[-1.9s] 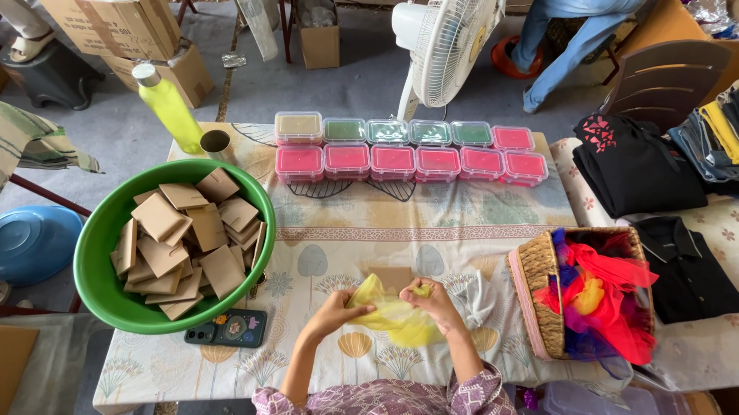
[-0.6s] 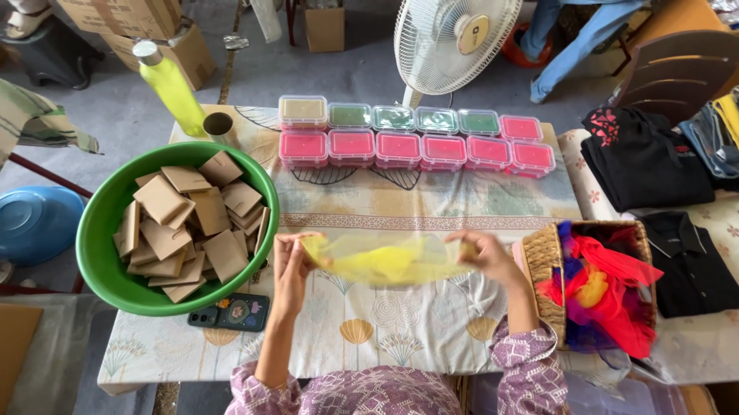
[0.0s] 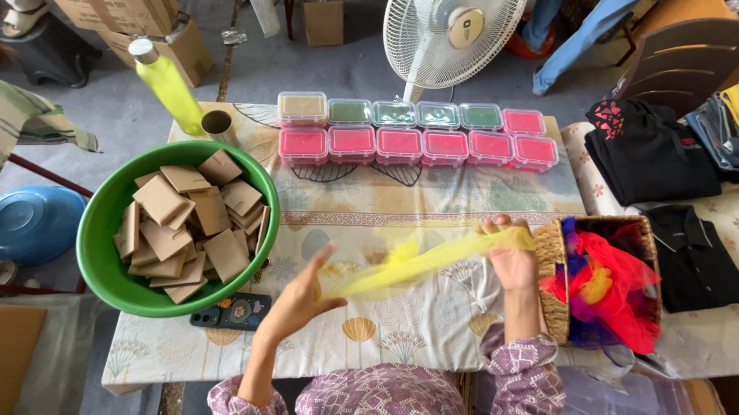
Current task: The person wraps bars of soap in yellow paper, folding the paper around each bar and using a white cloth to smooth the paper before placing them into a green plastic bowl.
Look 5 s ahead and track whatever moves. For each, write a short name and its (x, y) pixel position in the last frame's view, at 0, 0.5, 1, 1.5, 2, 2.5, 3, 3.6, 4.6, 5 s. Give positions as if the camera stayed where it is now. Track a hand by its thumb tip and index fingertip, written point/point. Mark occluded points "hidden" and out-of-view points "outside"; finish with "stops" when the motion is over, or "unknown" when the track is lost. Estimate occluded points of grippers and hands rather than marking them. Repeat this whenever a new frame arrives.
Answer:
sheer yellow wrapping sheet: (416, 264) (413, 298) (363, 281) (382, 313) (377, 283) (351, 276) (336, 287) (356, 313) (346, 306) (352, 309)
left hand: (346, 304)/(332, 249) (397, 301)/(379, 235) (344, 255)/(348, 237) (414, 298)/(406, 244) (438, 341)/(443, 338) (474, 352)/(452, 337) (408, 266)/(405, 232) (401, 267)/(390, 234) (368, 240)/(367, 224) (384, 269)/(394, 260)
right hand: (515, 243)/(513, 233) (400, 277)/(396, 267) (396, 313)/(394, 308) (418, 271)/(404, 262) (444, 253)/(442, 246) (423, 262)/(420, 251) (406, 245)/(408, 237) (406, 260)/(403, 255) (406, 272)/(400, 267) (398, 277)/(400, 272)

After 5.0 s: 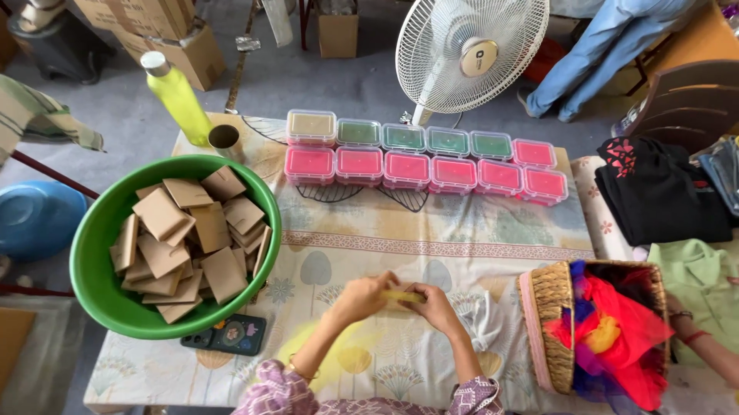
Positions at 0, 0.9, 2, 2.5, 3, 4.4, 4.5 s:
sheer yellow wrapping sheet: (352, 334) (387, 276) (393, 304) (440, 303) (417, 284) (382, 279) (382, 279)
left hand: (388, 296)/(398, 287) (319, 245)/(324, 239) (383, 297)/(383, 298) (407, 341)/(410, 331) (339, 241)/(339, 245) (324, 268)/(323, 261) (332, 256)/(331, 247)
right hand: (401, 303)/(403, 298) (490, 273)/(487, 275) (426, 307)/(419, 262) (495, 267)/(492, 284) (477, 222)/(475, 221) (462, 280)/(463, 275) (451, 268)/(454, 258)

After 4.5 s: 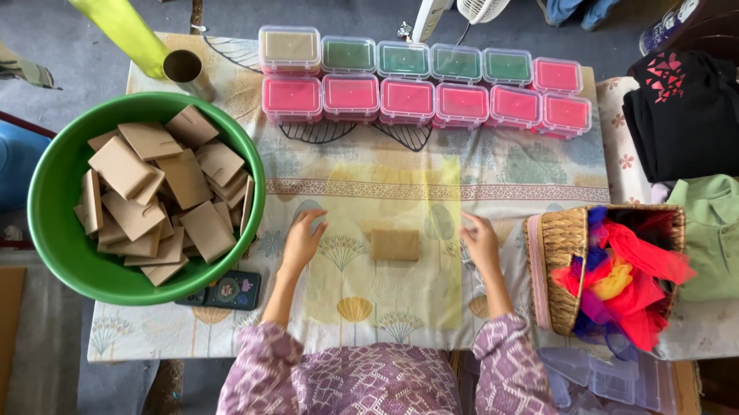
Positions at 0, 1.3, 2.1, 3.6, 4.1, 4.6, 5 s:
sheer yellow wrapping sheet: (385, 242) (385, 242) (385, 242) (385, 242) (385, 242) (385, 242) (342, 181)
brown boxed soap bar: (395, 244) (395, 244) (395, 244) (462, 282) (469, 259) (456, 262) (451, 266)
left hand: (326, 222)/(324, 211) (367, 237)/(363, 219) (416, 301)/(416, 266) unknown
right hand: (457, 226)/(461, 213) (440, 235)/(453, 229) (452, 269)/(450, 262) (477, 291)/(481, 285) (489, 276)/(496, 269) (472, 276)/(481, 266) (468, 279)/(475, 270)

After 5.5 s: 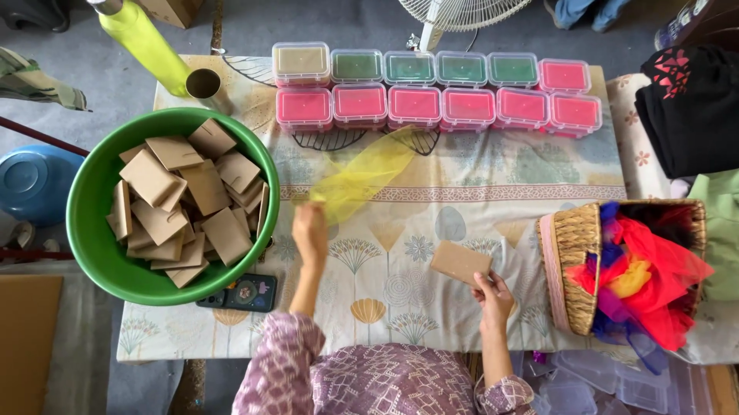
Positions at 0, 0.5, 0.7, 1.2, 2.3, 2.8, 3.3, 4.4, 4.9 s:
sheer yellow wrapping sheet: (360, 179) (367, 221) (370, 219) (371, 218) (383, 226) (379, 237) (375, 231) (387, 210) (393, 228)
brown boxed soap bar: (461, 263) (443, 246) (444, 250) (455, 249) (413, 240) (402, 256) (409, 241) stops
left hand: (319, 213)/(319, 207) (391, 292)/(400, 280) (349, 248)/(342, 246) (405, 255)/(405, 245) (370, 253)/(368, 248) (348, 312)/(347, 310) (323, 247)/(309, 232) (370, 253)/(371, 227) (364, 285)/(356, 268)
right hand: (477, 275)/(485, 270) (463, 259)/(463, 254) (462, 263)/(465, 256) (473, 265)/(466, 261) (429, 245)/(435, 235) (419, 257)/(425, 250) (415, 245)/(421, 233) (414, 266)/(423, 239) (439, 250)/(460, 235)

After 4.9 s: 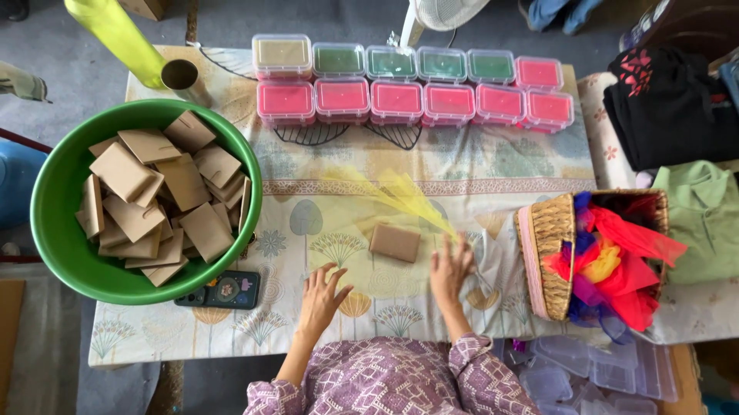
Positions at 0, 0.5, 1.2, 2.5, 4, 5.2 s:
sheer yellow wrapping sheet: (381, 231) (393, 218) (400, 221) (379, 228) (388, 224) (387, 225)
brown boxed soap bar: (395, 242) (395, 242) (395, 242) (389, 256) (422, 256) (422, 256)
left hand: (353, 288)/(345, 271) (380, 292)/(372, 261) (351, 191)/(346, 177) (353, 311)/(351, 284) (365, 311)/(366, 295) (303, 323)/(296, 303)
right hand: (427, 252)/(448, 237) (462, 184)/(490, 175) (450, 179)/(464, 163) (399, 271)/(398, 234) (449, 272)/(455, 265) (452, 274)/(457, 278)

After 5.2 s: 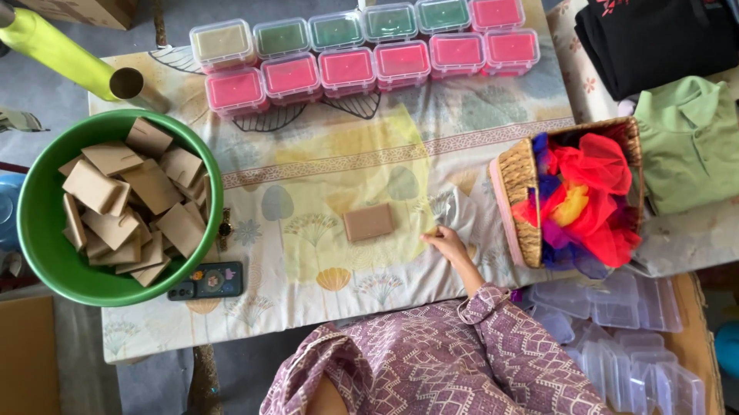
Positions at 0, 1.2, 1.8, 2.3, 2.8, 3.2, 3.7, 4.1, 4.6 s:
sheer yellow wrapping sheet: (352, 198) (358, 199) (366, 191) (361, 196) (364, 204) (370, 216) (367, 198) stops
brown boxed soap bar: (368, 222) (368, 222) (368, 222) (368, 222) (368, 222) (368, 222) (368, 222) (368, 222) (378, 234)
left hand: (253, 297)/(244, 280) (316, 347)/(303, 319) (330, 277)/(323, 258) (315, 270)/(293, 258) (302, 279)/(292, 274) (300, 287)/(289, 280) (295, 241)/(287, 239) (366, 250)/(367, 240) (371, 255)/(372, 227)
right hand: (420, 237)/(427, 241) (432, 245)/(436, 254) (448, 245)/(449, 246) (438, 255)/(443, 248) (450, 260)/(452, 255) (460, 266)/(464, 255) (456, 217)/(456, 212) (419, 240)/(423, 237) (390, 257)/(390, 226)

